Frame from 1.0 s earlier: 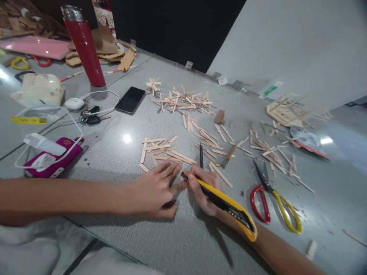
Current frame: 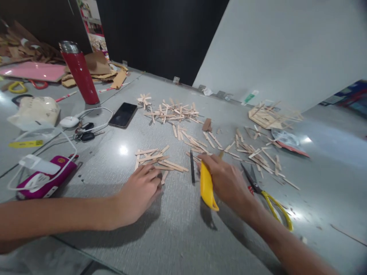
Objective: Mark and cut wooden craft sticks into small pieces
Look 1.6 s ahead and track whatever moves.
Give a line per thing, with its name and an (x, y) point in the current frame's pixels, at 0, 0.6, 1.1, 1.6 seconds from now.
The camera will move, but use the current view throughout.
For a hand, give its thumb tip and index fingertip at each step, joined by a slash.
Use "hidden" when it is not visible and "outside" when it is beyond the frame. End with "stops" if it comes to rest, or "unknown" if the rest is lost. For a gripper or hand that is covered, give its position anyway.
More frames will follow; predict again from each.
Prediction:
yellow and black utility knife: (207, 186) (238, 158) stops
wooden craft stick: (165, 177) (165, 175) (162, 178) (159, 171)
left hand: (162, 186)/(159, 187) (157, 179)/(158, 182) (154, 176)/(153, 185) (139, 177)/(149, 177)
right hand: (204, 166)/(196, 161) (248, 157)/(251, 162) (247, 198)/(260, 208) (248, 192)/(254, 200)

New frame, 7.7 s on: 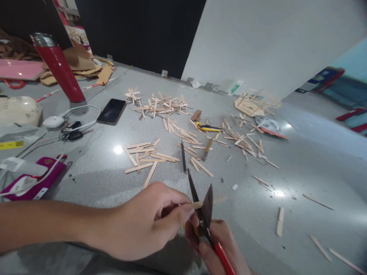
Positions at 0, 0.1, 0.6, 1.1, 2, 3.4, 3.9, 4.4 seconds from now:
wooden craft stick: (200, 204) (200, 204) (199, 205) (198, 205) (199, 200) (203, 200) (207, 213) (203, 215)
left hand: (202, 220)/(179, 237) (202, 219)/(179, 236) (202, 217)/(180, 235) (203, 214)/(176, 236) (203, 197)/(191, 228) (201, 203)/(193, 234) (215, 228)/(195, 249) (217, 232)/(184, 249)
right hand: (197, 240)/(187, 244) (195, 241)/(189, 248) (195, 239)/(191, 249) (194, 236)/(193, 251) (201, 247)/(183, 230) (208, 267)/(186, 218) (204, 261)/(187, 224) unknown

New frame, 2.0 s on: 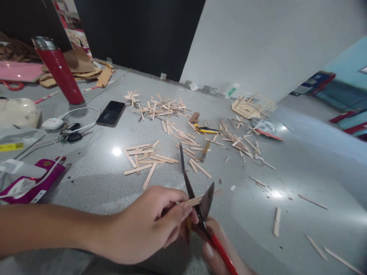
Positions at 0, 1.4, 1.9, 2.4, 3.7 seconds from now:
wooden craft stick: (197, 200) (201, 200) (205, 214) (202, 215) (201, 212)
left hand: (201, 198)/(190, 229) (200, 203)/(192, 234) (213, 228)/(194, 249) (215, 232)/(183, 249) (210, 221)/(193, 247)
right hand: (200, 247)/(182, 231) (207, 266)/(185, 219) (203, 260)/(186, 225) unknown

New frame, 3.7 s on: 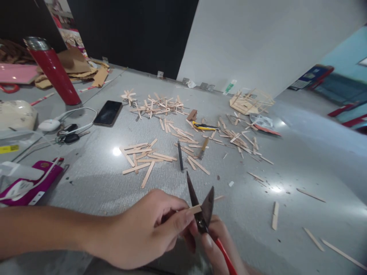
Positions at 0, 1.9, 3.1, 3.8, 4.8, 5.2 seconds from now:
wooden craft stick: (198, 209) (201, 211) (198, 216) (197, 214) (197, 217) (196, 219)
left hand: (206, 217)/(190, 243) (199, 226)/(178, 258) (213, 226)/(182, 263) (209, 221)/(187, 260) (213, 233)/(190, 270) (200, 221)/(196, 177)

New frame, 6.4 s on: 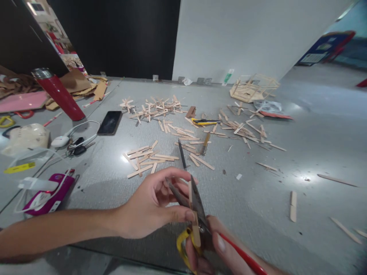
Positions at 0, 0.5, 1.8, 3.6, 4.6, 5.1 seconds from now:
scissors with red and yellow handles: (204, 230) (202, 224) (214, 204) (212, 207) (202, 218) (203, 217)
wooden craft stick: (194, 218) (194, 215) (185, 193) (182, 194) (198, 204) (199, 203)
left hand: (199, 223)/(191, 184) (202, 224)/(186, 184) (182, 172)/(176, 170) (198, 194)/(183, 205) (193, 202)/(196, 214) (193, 203)/(199, 213)
right hand: (210, 234)/(190, 259) (211, 235)/(194, 256) (195, 211)/(191, 217) (196, 213)/(193, 228) (195, 242)/(183, 231) (199, 246)/(185, 219)

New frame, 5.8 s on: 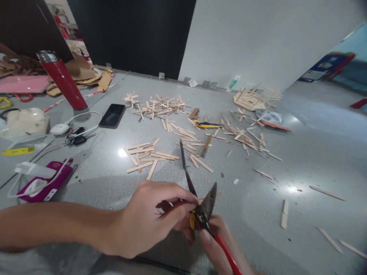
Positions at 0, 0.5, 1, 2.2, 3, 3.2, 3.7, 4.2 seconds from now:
scissors with red and yellow handles: (202, 218) (202, 218) (202, 217) (223, 193) (222, 203) (221, 204) (217, 203) (210, 203)
wooden craft stick: (200, 201) (200, 201) (199, 201) (193, 183) (192, 199) (191, 200) (190, 199) (186, 198)
left hand: (191, 202)/(201, 211) (190, 203)/(201, 212) (190, 203)/(199, 211) (188, 185)/(189, 189) (185, 199)/(186, 213) (182, 199)/(185, 210) (182, 202)/(183, 208) (173, 205)/(177, 202)
right hand: (201, 232)/(186, 232) (200, 229)/(188, 235) (199, 223)/(187, 243) (219, 197)/(195, 201) (198, 196)/(198, 215) (196, 196)/(197, 218) (195, 193)/(199, 219) (191, 196)/(194, 219)

